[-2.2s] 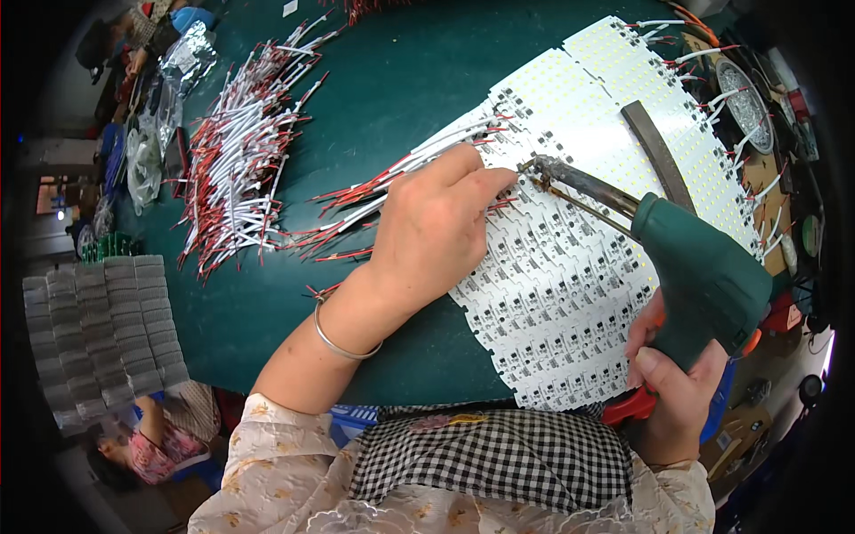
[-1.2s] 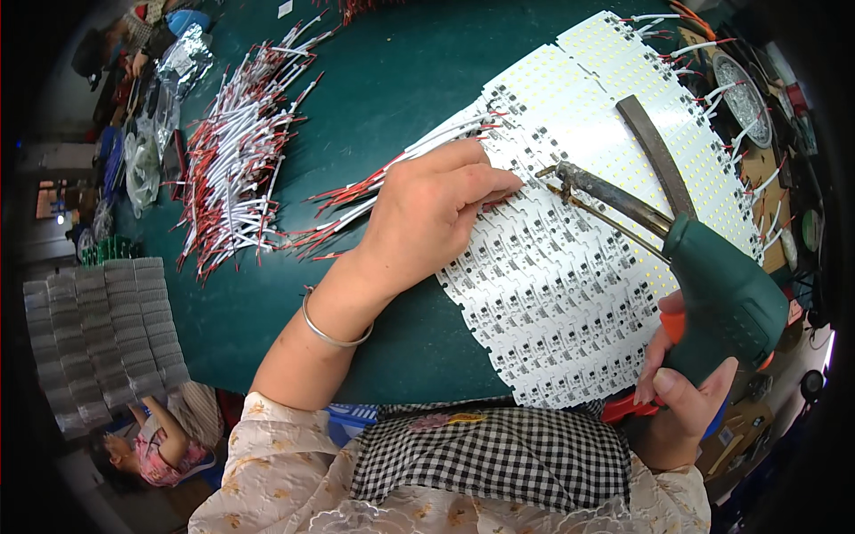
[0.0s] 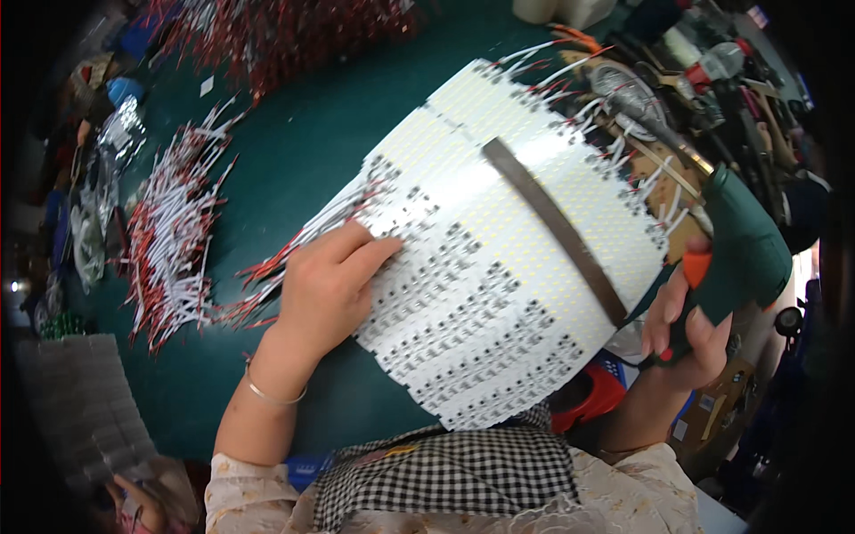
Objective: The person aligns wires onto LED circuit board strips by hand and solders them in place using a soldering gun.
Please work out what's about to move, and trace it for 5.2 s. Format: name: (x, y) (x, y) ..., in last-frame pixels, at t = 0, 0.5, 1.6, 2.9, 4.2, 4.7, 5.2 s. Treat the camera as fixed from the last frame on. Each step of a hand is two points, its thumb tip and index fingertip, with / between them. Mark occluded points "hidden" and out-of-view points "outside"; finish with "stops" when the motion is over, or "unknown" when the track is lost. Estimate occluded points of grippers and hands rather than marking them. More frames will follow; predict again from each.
green soldering gun: (741, 227) (746, 155) (715, 212) (639, 255) (588, 251) (627, 237) (622, 260)
handful of red and white wires: hidden (175, 266) (83, 310) (378, 269) (381, 274) (379, 274) (368, 263)
left hand: (367, 262)/(397, 244) (197, 280)/(187, 256) (86, 291)/(90, 279) (366, 258)/(402, 222) (361, 266)/(400, 227) (363, 262)/(404, 226) (358, 257)/(408, 228)
right hand: (703, 316)/(693, 228) (725, 183)/(720, 168) (671, 290)/(686, 218) (596, 358)/(614, 269) (555, 350)/(566, 285) (585, 346)/(591, 276) (583, 351)/(598, 288)

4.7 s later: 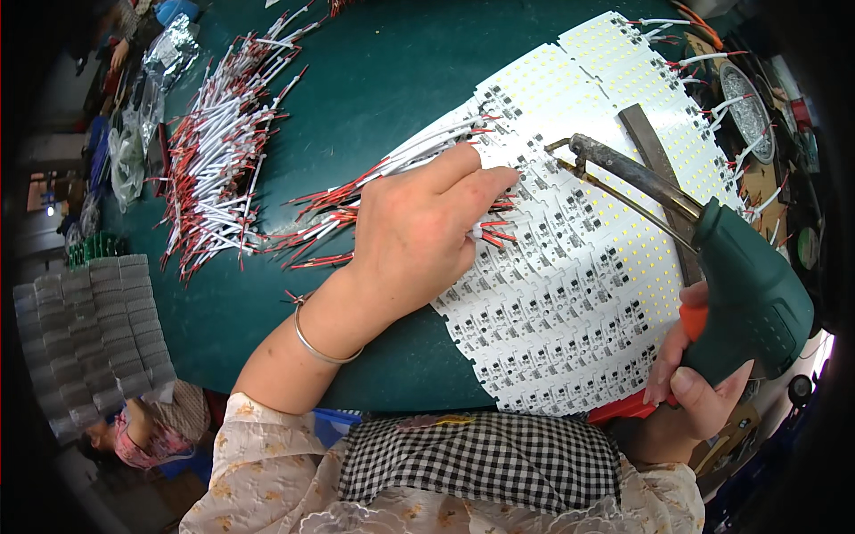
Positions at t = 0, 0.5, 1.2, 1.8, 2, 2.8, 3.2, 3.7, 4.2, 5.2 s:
green soldering gun: (739, 263) (725, 284) (718, 297) (768, 276) (768, 272) (741, 259) (737, 258) (715, 250) (706, 249) (730, 278)
handful of red and white wires: (468, 230) (456, 214) (463, 227) (407, 166) (468, 182) (481, 204) (481, 206) (477, 201) stops
left hand: (448, 212)/(508, 179) (443, 204)/(511, 182) (455, 209)/(509, 184) (439, 152)/(459, 123) (453, 161)/(505, 134) (467, 186)/(512, 163) (470, 183)/(510, 165) (446, 190)/(514, 160) (448, 190)/(513, 163) (449, 195)/(525, 170)
right hand: (678, 370)/(688, 287) (670, 372)/(688, 301) (660, 379)/(685, 304) (710, 373)/(718, 284) (699, 375)/(713, 284) (687, 358)/(700, 274) (680, 362)/(692, 276) (665, 355)/(676, 273) (653, 349)/(673, 268) (669, 375)/(682, 301)

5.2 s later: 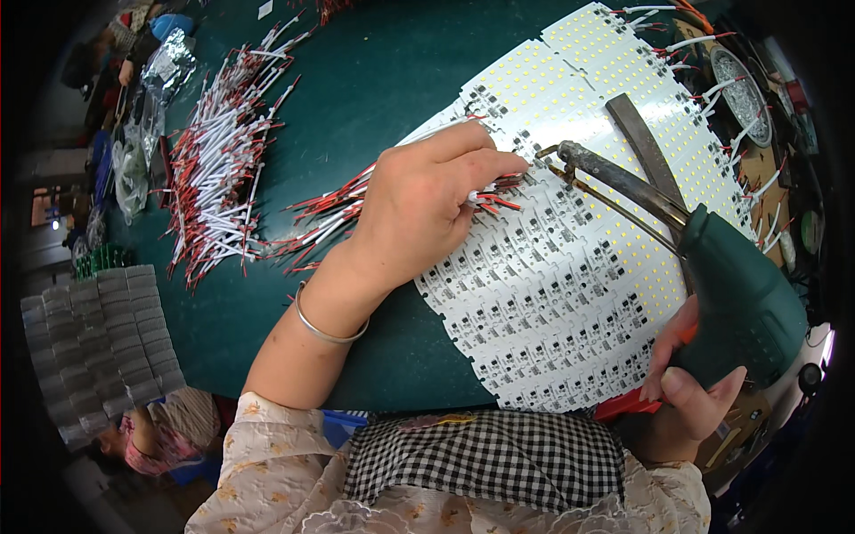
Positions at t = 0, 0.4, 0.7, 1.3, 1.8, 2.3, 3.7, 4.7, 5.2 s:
green soldering gun: (732, 267) (703, 279) (775, 273) (697, 341) (644, 349) (623, 341) (637, 344) (822, 215) (741, 316)
handful of red and white wires: (468, 199) (470, 206) (473, 203) (380, 313) (398, 317) (402, 328) (385, 321) (376, 303) (377, 304)
left hand: (443, 193)/(517, 165) (450, 191)/(513, 167) (452, 189)/(511, 167) (385, 295)/(402, 288) (387, 299)/(417, 284) (391, 308)/(418, 290) (393, 313)/(412, 294) (379, 295)/(408, 281) (381, 290)/(409, 283)
right hand: (671, 369)/(684, 293) (646, 364)/(682, 291) (705, 371)/(714, 278) (629, 434)/(661, 338) (578, 446)/(609, 356) (565, 438)/(581, 361) (583, 423)/(594, 358) (798, 204)/(798, 186) (666, 378)/(698, 308)

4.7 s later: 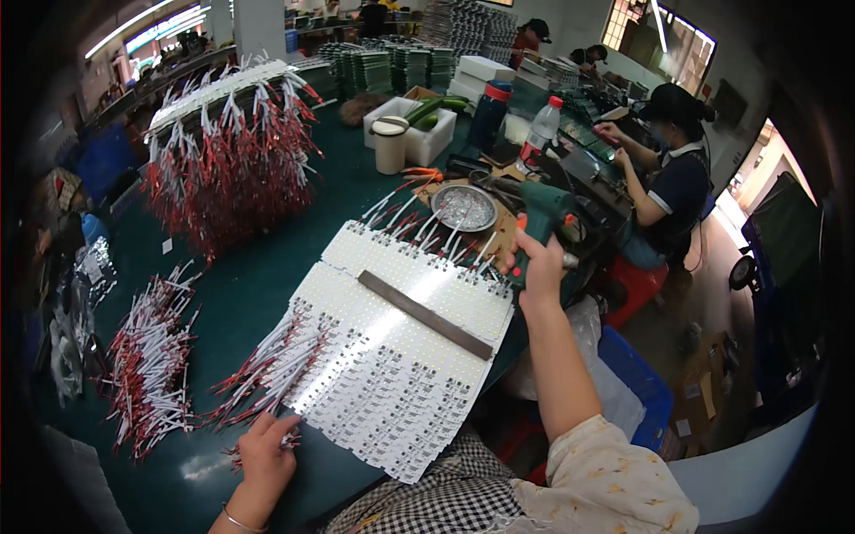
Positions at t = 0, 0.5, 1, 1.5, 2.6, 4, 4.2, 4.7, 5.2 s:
green soldering gun: (545, 211) (479, 319) (430, 410) (436, 422) (450, 395) (427, 393) (426, 393) (423, 401) (444, 385)
handful of red and white wires: (281, 443) (282, 445) (288, 441) (300, 443) stops
right hand: (517, 229)/(517, 218) (455, 382)/(454, 339) (415, 462)/(416, 447) (436, 481)/(423, 438) (434, 464)/(439, 417) (425, 459)/(427, 415) (425, 458)/(423, 418) (424, 461)/(421, 423) (431, 451)/(441, 408)

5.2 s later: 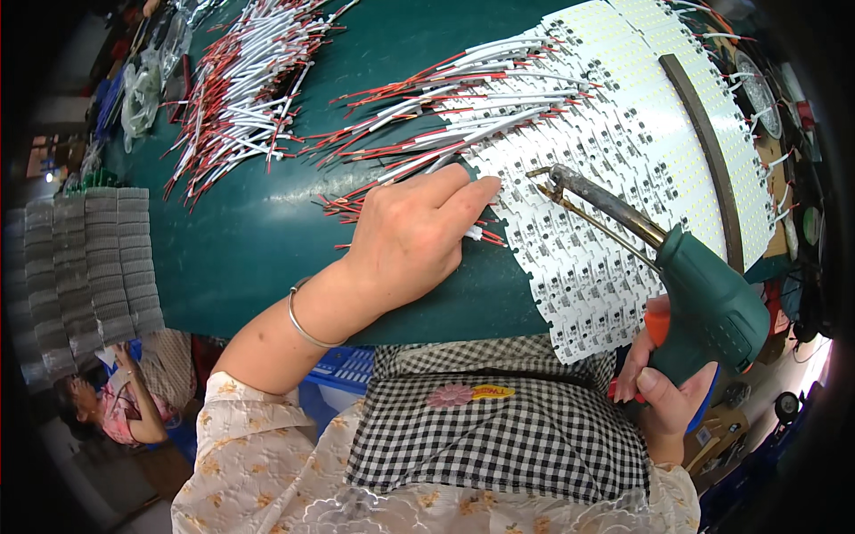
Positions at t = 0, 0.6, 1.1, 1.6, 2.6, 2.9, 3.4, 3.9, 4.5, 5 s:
green soldering gun: (701, 283) (669, 297) (666, 307) (740, 274) (688, 282) (684, 276) (669, 275) (717, 284) (678, 296) (725, 292)
handful of red and white wires: (465, 232) (464, 243) (476, 249) (475, 230) (475, 232) (474, 225) (478, 230) (477, 221) (481, 226) (486, 237)
left hand: (440, 212)/(493, 187) (443, 222)/(501, 195) (456, 228)/(506, 198) (452, 208)/(505, 181) (455, 208)/(504, 183) (451, 205)/(506, 179) (452, 208)/(505, 179) (450, 203)/(503, 178) (457, 206)/(510, 188) (464, 209)/(506, 190)
right hand: (644, 363)/(660, 296) (616, 373)/(629, 312) (605, 383)/(623, 336) (681, 358)/(690, 283) (636, 366)/(650, 295) (630, 359)/(643, 299) (619, 354)/(636, 294) (660, 363)/(671, 297) (624, 372)/(637, 312) (662, 370)/(673, 302)

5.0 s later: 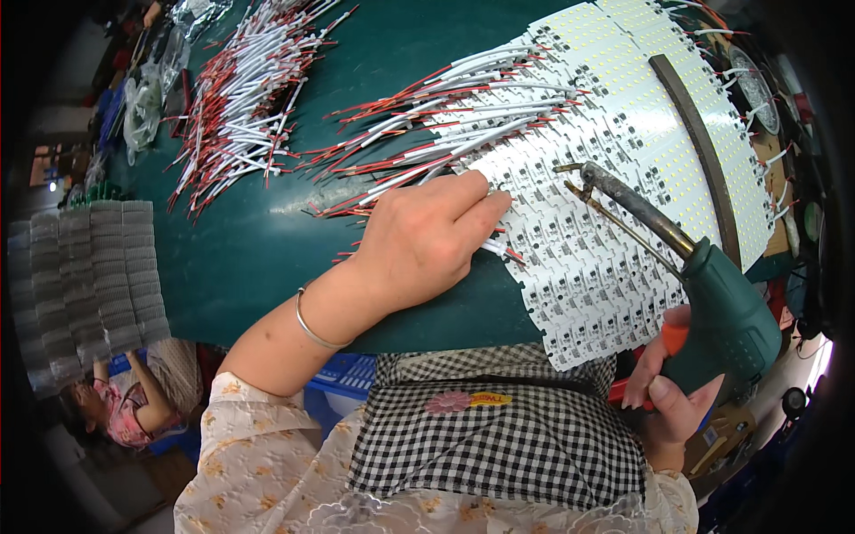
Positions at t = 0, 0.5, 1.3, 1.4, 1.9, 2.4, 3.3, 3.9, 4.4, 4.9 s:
green soldering gun: (723, 296) (741, 287) (722, 281) (722, 281) (700, 279) (688, 277) (722, 287) (684, 301) (735, 290) (738, 291)
handful of red and white wires: (481, 246) (448, 195) (499, 219) (502, 219) (503, 223) (501, 222) (501, 219) (497, 228) (502, 233) (498, 202)
left hand: (459, 219)/(500, 200) (465, 185)/(478, 137) (482, 205)/(507, 185) (479, 204)/(508, 184) (478, 208)/(509, 187) (477, 203)/(514, 187) (473, 198)/(515, 184) (479, 204)/(521, 195) (481, 213)/(518, 198) (469, 188)/(533, 146)
right hand: (657, 376)/(670, 307) (681, 369)/(692, 294) (666, 360)/(680, 292) (665, 361)/(679, 293) (648, 365)/(664, 292) (633, 368)/(651, 295) (666, 367)/(681, 303) (628, 381)/(643, 319) (681, 369)/(694, 300) (689, 369)/(703, 299)

